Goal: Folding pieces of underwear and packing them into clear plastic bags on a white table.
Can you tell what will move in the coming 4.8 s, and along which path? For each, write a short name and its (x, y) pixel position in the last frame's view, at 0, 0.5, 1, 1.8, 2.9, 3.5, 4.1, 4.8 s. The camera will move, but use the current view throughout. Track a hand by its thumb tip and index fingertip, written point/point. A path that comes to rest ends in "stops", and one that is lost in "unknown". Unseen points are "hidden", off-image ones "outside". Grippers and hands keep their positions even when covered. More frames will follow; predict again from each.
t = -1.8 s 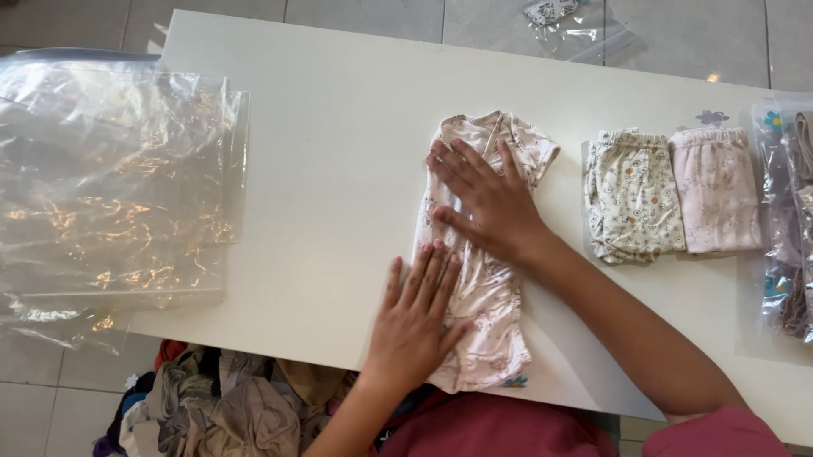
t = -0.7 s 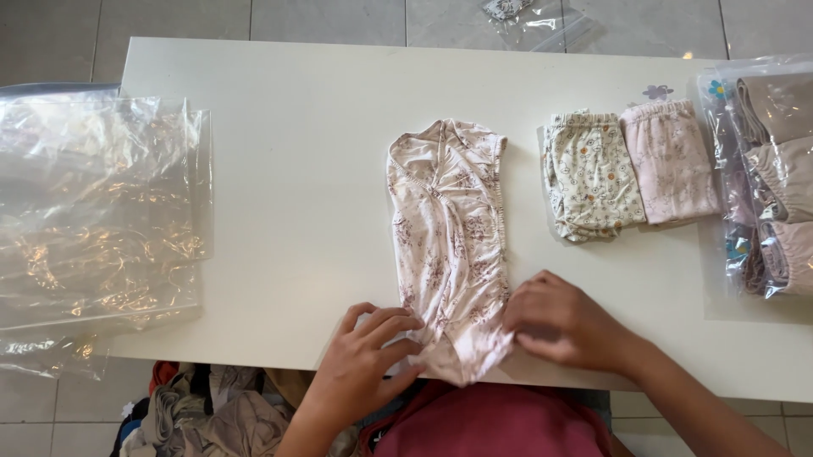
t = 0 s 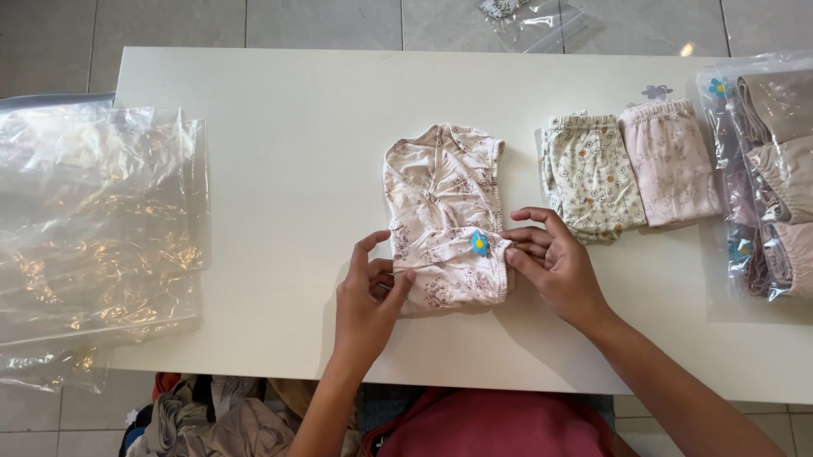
light pink underwear with mauve flowers: (445, 218) (452, 260) (452, 265) (453, 272) (455, 257) (462, 265) (468, 270) (481, 375)
left hand: (410, 277)/(389, 239) (428, 337)/(429, 323) (436, 309)/(431, 302) (479, 136)/(479, 142) (385, 339)/(379, 327) (377, 348)/(376, 344) (363, 342)/(370, 340) (296, 362)/(311, 359)
right hand: (512, 255)/(516, 218) (534, 296)/(529, 298) (494, 329)/(516, 323) (518, 348)/(523, 317) (553, 288)/(553, 294) (568, 297)/(568, 298) (606, 293)/(592, 284) (657, 281)/(645, 266)

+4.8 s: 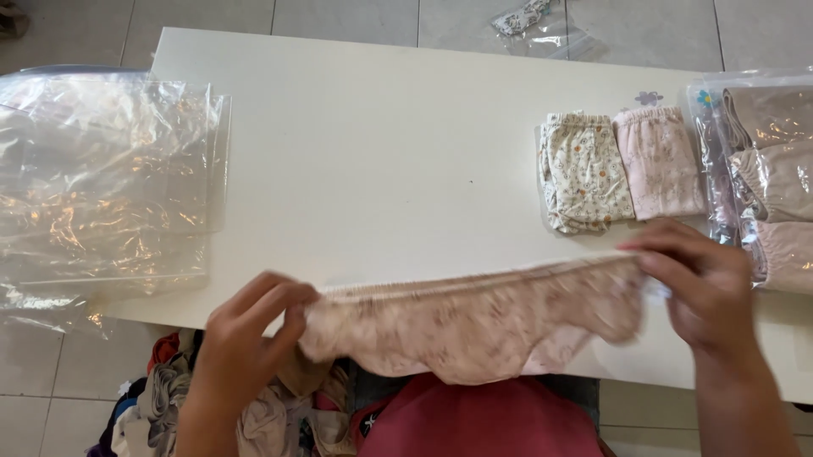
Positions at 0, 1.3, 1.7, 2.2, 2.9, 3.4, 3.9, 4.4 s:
light pink underwear with mauve flowers: (473, 324) (423, 240) (417, 231) (416, 230) (410, 233) (422, 231) (437, 236) (444, 240)
left hand: (302, 304)/(316, 303) (417, 297)/(418, 251) (423, 287)/(421, 248) (409, 281)/(415, 277) (371, 224)/(364, 204) (422, 270)/(420, 222) (449, 327)/(458, 294) (379, 346)/(388, 343)
right hand: (641, 258)/(631, 243) (484, 339)/(466, 329) (472, 263)/(461, 255) (457, 249)/(457, 245) (462, 212)/(459, 199) (438, 258)/(437, 196) (428, 204)/(413, 162) (478, 363)/(457, 341)

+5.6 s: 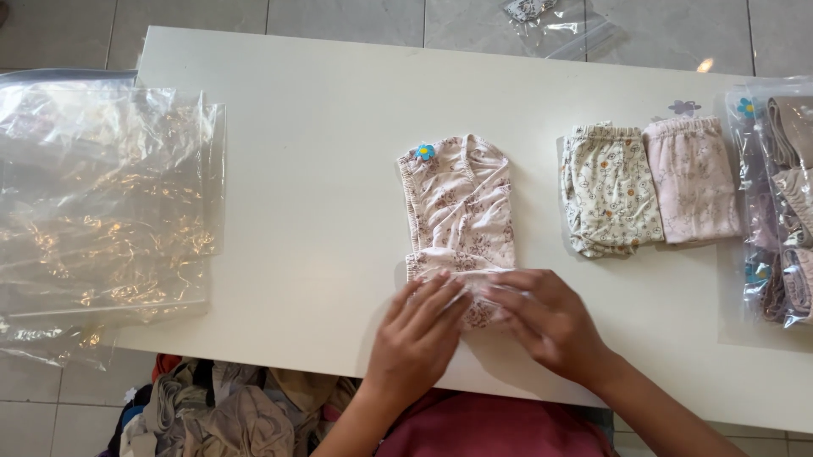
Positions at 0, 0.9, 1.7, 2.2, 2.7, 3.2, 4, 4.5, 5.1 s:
light pink underwear with mauve flowers: (457, 232) (459, 240) (465, 261) (463, 254) (461, 226) (446, 232) (471, 273) (476, 284) (473, 283)
left hand: (461, 320)/(472, 295) (406, 178)/(400, 163) (412, 243)/(421, 244) (424, 267)/(436, 246) (440, 255)/(375, 172) (427, 249)/(387, 193) (434, 228)/(432, 221) (453, 230)/(443, 226) (453, 226)/(450, 223)
right hand: (500, 311)/(486, 290) (494, 173)/(488, 148) (507, 232)/(503, 231) (480, 345)/(474, 320) (484, 190)/(474, 188) (431, 209)/(439, 208) (488, 236)/(489, 245) (473, 220)/(475, 219) (479, 213)/(483, 223)

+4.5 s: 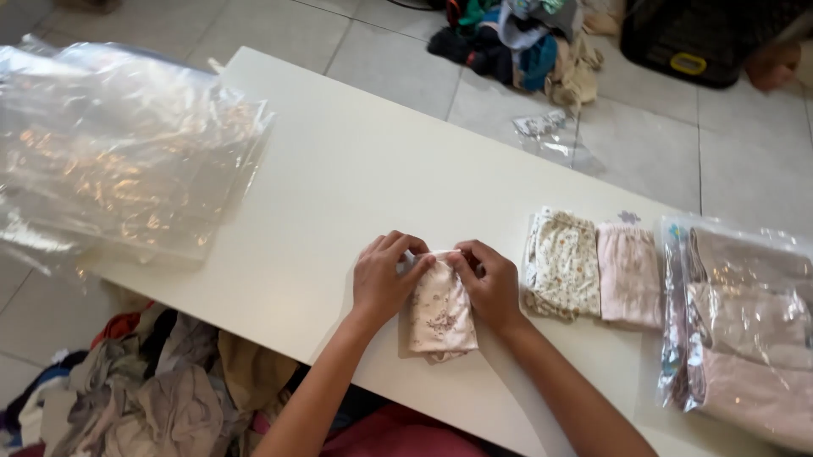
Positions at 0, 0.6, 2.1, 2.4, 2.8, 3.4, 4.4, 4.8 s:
light pink underwear with mauve flowers: (440, 307) (437, 307) (500, 237) (497, 233) (497, 241) (506, 237) stops
clear plastic bag: hidden hidden (159, 145) (161, 144) (284, 189) (355, 242) (397, 246) (394, 237)
left hand: (432, 256)/(425, 252) (433, 254)/(431, 252) (162, 235)/(150, 172) (150, 203)/(155, 219) (275, 251)/(281, 232) (422, 318)/(415, 316) (356, 321)/(384, 302) (333, 322)/(370, 258)
right hand: (450, 253)/(452, 255) (457, 251)/(458, 262) (505, 240)/(502, 202) (506, 236)/(503, 199) (503, 247)/(501, 215) (428, 304)/(425, 293) (417, 323)/(398, 308) (416, 317)/(393, 295)

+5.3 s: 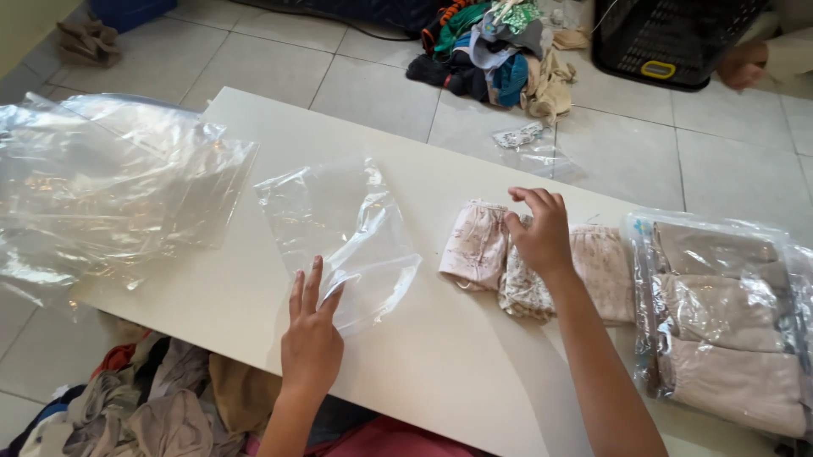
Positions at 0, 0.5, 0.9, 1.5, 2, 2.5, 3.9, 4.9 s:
light pink underwear with mauve flowers: (475, 244) (459, 260) stops
cream underwear with orange flowers: (527, 277) (527, 277) (528, 269) (493, 324) (380, 320) (392, 341) (366, 288) (307, 192)
clear plastic bag: (340, 241) (336, 242) (333, 239) (332, 241) (323, 236) (325, 252) (343, 251) (356, 244)
left hand: (311, 331)/(341, 285) (321, 329)/(348, 290) (320, 329)/(350, 291) (329, 328)/(345, 288) (357, 328)/(352, 289) (352, 355)/(360, 302) (351, 358)/(370, 309) (343, 360)/(370, 300)
right hand: (510, 213)/(509, 190) (456, 240)/(470, 226) (530, 257)/(519, 216) (536, 303)/(522, 288) (419, 321)/(405, 297) (418, 321)/(410, 313) (374, 342)/(361, 301) (378, 351)/(372, 345)

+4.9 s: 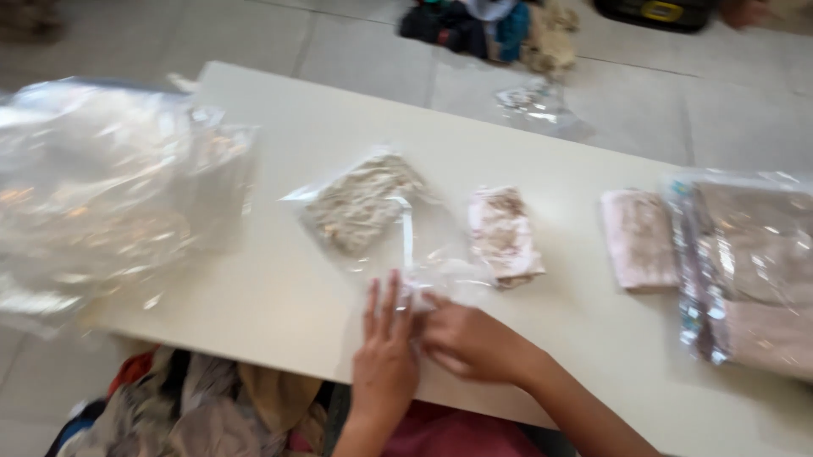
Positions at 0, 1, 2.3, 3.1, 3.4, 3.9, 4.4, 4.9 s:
light pink underwear with mauve flowers: (504, 235) (504, 235) (504, 235) (504, 235) (504, 235) (520, 256) (460, 295) (459, 274)
pale pink folded underwear: (639, 239) (614, 316) (411, 249) (400, 237) stops
clear plastic bag: (391, 228) (393, 228) (388, 230) (386, 221) (379, 219) (380, 216) (392, 227) (398, 236)
left hand: (389, 349)/(411, 285) (409, 336)/(416, 286) (412, 351)/(436, 292) (396, 346)/(414, 277) (392, 325)/(409, 278) (392, 325)/(408, 283) (421, 345)/(436, 285) (432, 346)/(446, 296)
right hand: (427, 337)/(417, 331) (604, 301)/(599, 283) (375, 280)/(381, 239) (417, 321)/(404, 302) (526, 216)/(531, 207) (524, 253)/(519, 217) (465, 298)/(460, 266) (450, 308)/(468, 258)

